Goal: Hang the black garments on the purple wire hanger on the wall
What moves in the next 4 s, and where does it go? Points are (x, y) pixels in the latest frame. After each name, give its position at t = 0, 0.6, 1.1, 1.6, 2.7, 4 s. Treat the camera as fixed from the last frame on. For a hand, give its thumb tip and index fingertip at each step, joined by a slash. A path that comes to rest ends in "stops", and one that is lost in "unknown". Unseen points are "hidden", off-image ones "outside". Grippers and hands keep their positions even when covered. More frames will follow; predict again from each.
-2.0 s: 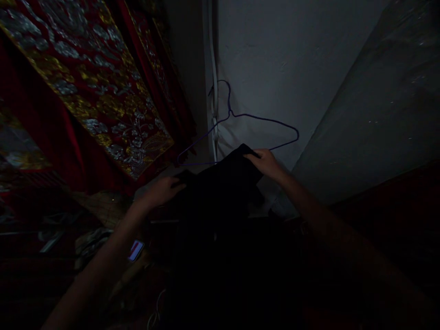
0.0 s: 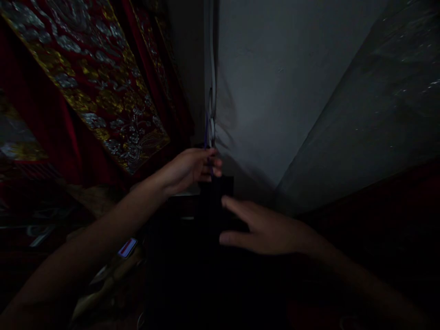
black short-sleeved garment: (214, 209) (199, 186) (213, 193) (215, 195) (216, 192) (217, 191)
purple wire hanger: (208, 142) (206, 125) (219, 135) (217, 136) stops
left hand: (218, 149)/(224, 159) (199, 106)/(200, 110) (216, 124)/(213, 129) (204, 128)/(211, 123) (211, 207)/(214, 206) (217, 210)/(217, 213)
right hand: (229, 236)/(224, 224) (220, 248)/(212, 240) (214, 186)/(218, 206) (221, 188)/(218, 197) (217, 172)/(219, 182) (219, 174)/(219, 182)

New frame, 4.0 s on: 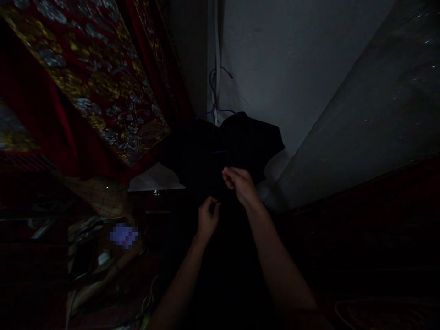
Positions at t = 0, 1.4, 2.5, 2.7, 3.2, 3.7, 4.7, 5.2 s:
black short-sleeved garment: (219, 183) (213, 188) (210, 202) (206, 204) (216, 204) (216, 211) (218, 191) (223, 184)
purple wire hanger: (217, 126) (217, 126) (217, 126) (217, 126) (217, 126) (231, 126) (222, 122) (216, 120)
left hand: (219, 203)/(218, 206) (177, 181)/(179, 182) (183, 199)/(184, 199) (176, 178)/(182, 177) (176, 184)/(175, 180) (171, 156)/(179, 154) (189, 130)/(195, 129) (180, 136)/(184, 133)
right hand: (222, 167)/(222, 174) (224, 191)/(222, 197) (235, 147)/(232, 150) (247, 145)/(248, 151) (252, 146)/(253, 151) (248, 149)/(252, 157) (279, 130)/(279, 115) unknown

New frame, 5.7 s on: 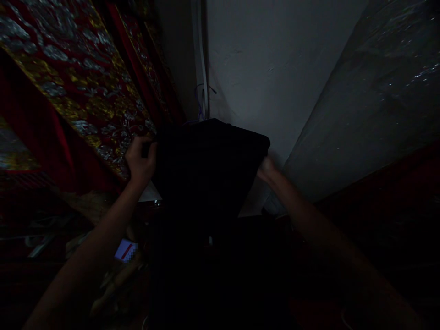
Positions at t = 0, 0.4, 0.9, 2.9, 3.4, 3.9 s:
black short-sleeved garment: (205, 188) (209, 187) (208, 190) (210, 182) (213, 198) (206, 194)
purple wire hanger: (203, 117) (200, 125) (172, 126) (211, 136) stops
left hand: (154, 145)/(152, 144) (171, 157)/(170, 154) (169, 142)/(174, 141) (188, 188)/(181, 183) (193, 206)/(185, 199) (202, 209)/(195, 201)
right hand: (263, 135)/(247, 142) (269, 121)/(257, 126) (240, 129)/(227, 136) unknown

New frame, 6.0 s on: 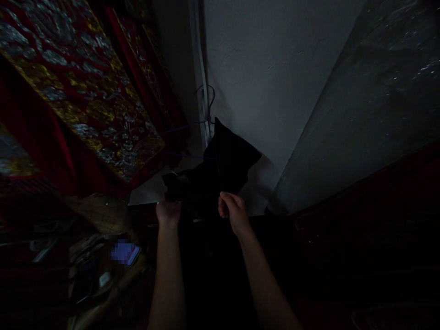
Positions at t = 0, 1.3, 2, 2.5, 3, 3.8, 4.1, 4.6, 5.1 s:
black short-sleeved garment: (210, 188) (217, 199) (223, 191) (227, 193) (233, 188) (202, 207) (206, 201) (211, 194) (218, 193)
purple wire hanger: (198, 136) (198, 136) (215, 129) (210, 130) (216, 118) (192, 154) (199, 147) (211, 137) (197, 141)
left hand: (165, 190)/(170, 188) (176, 177)/(177, 176) (177, 138)/(181, 137) (180, 135)/(183, 137) (196, 110)/(202, 108) (193, 128)/(186, 142) unknown
right hand: (220, 189)/(219, 201) (242, 149)/(248, 154) (272, 132)/(272, 134) unknown

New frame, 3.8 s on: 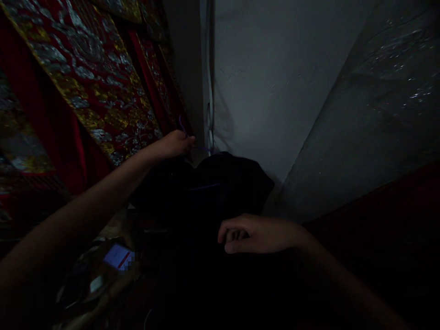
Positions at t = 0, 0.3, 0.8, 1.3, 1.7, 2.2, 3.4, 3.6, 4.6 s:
black short-sleeved garment: (203, 215) (207, 210) (212, 203) (218, 203) (214, 204) (215, 207) (209, 202) (209, 201) (214, 256)
purple wire hanger: (196, 163) (203, 157) (214, 149) (201, 154) stops
right hand: (224, 251)/(219, 246) (216, 245)/(216, 248) (212, 196)/(214, 206) (213, 213)/(215, 228) (220, 180)/(221, 188) (215, 162)/(216, 174) (211, 208)/(213, 221) (211, 209)/(212, 222) (207, 210)/(204, 205)

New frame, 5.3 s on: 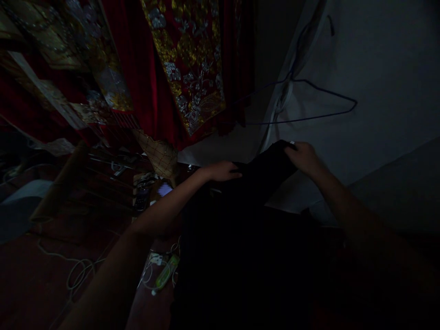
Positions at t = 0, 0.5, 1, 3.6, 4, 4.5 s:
black short-sleeved garment: (241, 206) (244, 191) (260, 196) (270, 186) (238, 196) (281, 165)
purple wire hanger: (292, 101) (292, 101) (292, 101) (278, 89) (246, 147) (344, 70)
left hand: (244, 180)/(237, 180) (227, 138)/(218, 146) (233, 138)/(226, 145) (252, 75)/(254, 77) (285, 119)/(295, 120) (222, 146)/(237, 148)
right hand: (284, 148)/(282, 151) (290, 133)/(290, 140) (309, 140)/(316, 151) (412, 98)/(330, 114) (300, 142)/(292, 142) outside/(428, 114)

